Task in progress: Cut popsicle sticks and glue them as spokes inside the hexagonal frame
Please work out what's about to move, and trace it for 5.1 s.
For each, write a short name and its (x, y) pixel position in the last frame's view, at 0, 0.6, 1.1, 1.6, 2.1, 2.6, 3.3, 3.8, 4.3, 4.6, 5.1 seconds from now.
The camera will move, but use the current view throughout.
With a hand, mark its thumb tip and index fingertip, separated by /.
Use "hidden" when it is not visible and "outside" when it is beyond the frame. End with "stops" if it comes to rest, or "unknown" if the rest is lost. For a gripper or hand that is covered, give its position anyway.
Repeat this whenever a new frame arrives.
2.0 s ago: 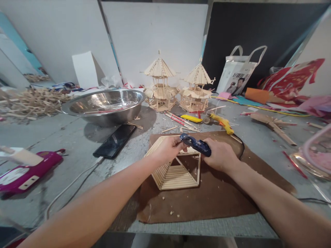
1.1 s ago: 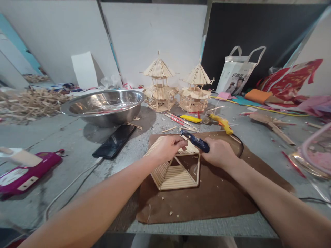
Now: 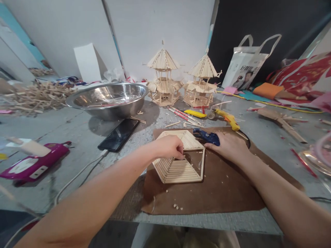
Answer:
blue cutting pliers: (210, 138) (209, 140) (208, 139) (208, 139) (214, 144) stops
yellow hot glue gun: (229, 119) (229, 119) (229, 119) (229, 119) (229, 119) (228, 116) (227, 113) (232, 110) (220, 133) (217, 142) (214, 145)
left hand: (183, 159)/(182, 157) (183, 159)/(181, 159) (183, 159)/(181, 160) (182, 160)/(180, 160) (180, 161)/(178, 161) (185, 155)/(180, 158) (183, 139)/(181, 145) (184, 133)/(181, 136) (180, 132)/(178, 136) stops
right hand: (205, 144)/(216, 138) (206, 145)/(216, 138) (206, 145)/(215, 137) (206, 145)/(214, 136) (213, 138)/(212, 134) unknown

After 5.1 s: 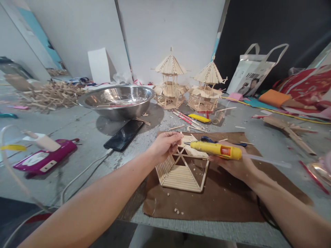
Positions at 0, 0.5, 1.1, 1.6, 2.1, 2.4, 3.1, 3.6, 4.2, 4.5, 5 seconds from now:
yellow hot glue gun: (218, 150) (218, 149) (218, 149) (222, 145) (221, 143) (222, 143) (221, 143) (223, 140) stops
short wooden stick piece: (182, 136) (182, 136) (182, 136) (184, 138) (185, 139) (185, 139) (185, 139) (184, 148) (182, 159) (182, 164) (182, 164)
left hand: (184, 136)/(181, 140) (184, 136)/(181, 141) (184, 136)/(181, 141) (187, 141)/(185, 143) (187, 144)/(185, 147) (188, 144)/(186, 147) (186, 144)/(185, 147) (181, 161)/(183, 162) (183, 162)/(183, 165) stops
right hand: (210, 158)/(213, 153) (210, 157)/(214, 153) (210, 158)/(214, 153) (212, 151)/(212, 146) (211, 151)/(212, 146) (211, 152)/(212, 146) (212, 152)/(212, 146) (214, 148)/(213, 143) stops

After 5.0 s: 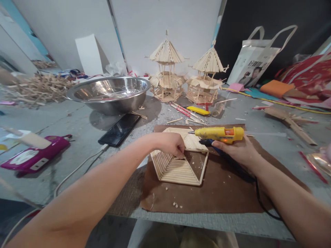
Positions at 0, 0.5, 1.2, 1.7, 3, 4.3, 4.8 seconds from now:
yellow hot glue gun: (221, 133) (220, 133) (221, 133) (221, 134) (221, 134) (212, 146) (204, 155)
short wooden stick piece: (180, 158) hidden hidden hidden hidden (179, 149) (179, 149)
left hand: (183, 158)/(181, 159) (182, 159)/(181, 158) (183, 159)/(182, 159) (182, 158)/(182, 159) (184, 159)/(181, 159) (177, 151)/(176, 152) (178, 151)/(176, 152)
right hand: (212, 143)/(211, 136) (211, 143)/(211, 137) (212, 143)/(211, 137) (212, 143)/(211, 137) (212, 143)/(211, 137) (207, 159)/(209, 152) (201, 167)/(202, 161)

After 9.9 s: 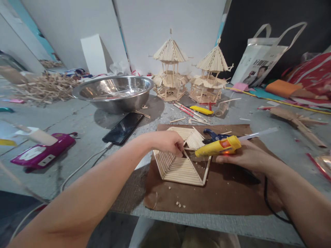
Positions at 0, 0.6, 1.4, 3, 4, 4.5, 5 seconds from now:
blue cutting pliers: (215, 136) (215, 136) (215, 136) (215, 136) (226, 135) (234, 136) (234, 136)
yellow hot glue gun: (219, 147) (218, 147) (219, 146) (234, 115) (248, 119) stops
left hand: (181, 157)/(181, 155) (180, 157)/(182, 158) (182, 154)/(181, 155) (168, 128)/(166, 130) (176, 142)/(176, 131) (177, 140)/(178, 126) (163, 130)/(157, 132)
right hand: (218, 161)/(210, 154) (217, 161)/(210, 154) (217, 159)/(211, 152) (235, 115)/(239, 121) (228, 143)/(217, 132) (216, 155)/(205, 151) (218, 167)/(200, 159)

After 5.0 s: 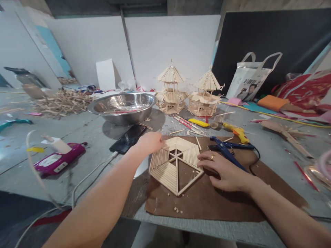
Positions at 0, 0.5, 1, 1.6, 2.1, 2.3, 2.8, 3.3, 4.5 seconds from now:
left hand: (165, 141)/(160, 143) (167, 136)/(164, 137) (164, 137)/(161, 138) (166, 140)/(165, 141) (166, 138)/(164, 141) (166, 138)/(163, 140) (166, 139)/(162, 144) (166, 139)/(164, 141) (165, 137)/(166, 137)
right hand: (214, 175)/(198, 167) (205, 177)/(198, 171) (204, 167)/(200, 157) (208, 160)/(203, 158) (210, 157)/(207, 157) (211, 156)/(207, 155) (210, 157)/(206, 156) (210, 156)/(206, 155) (191, 126)/(193, 126)

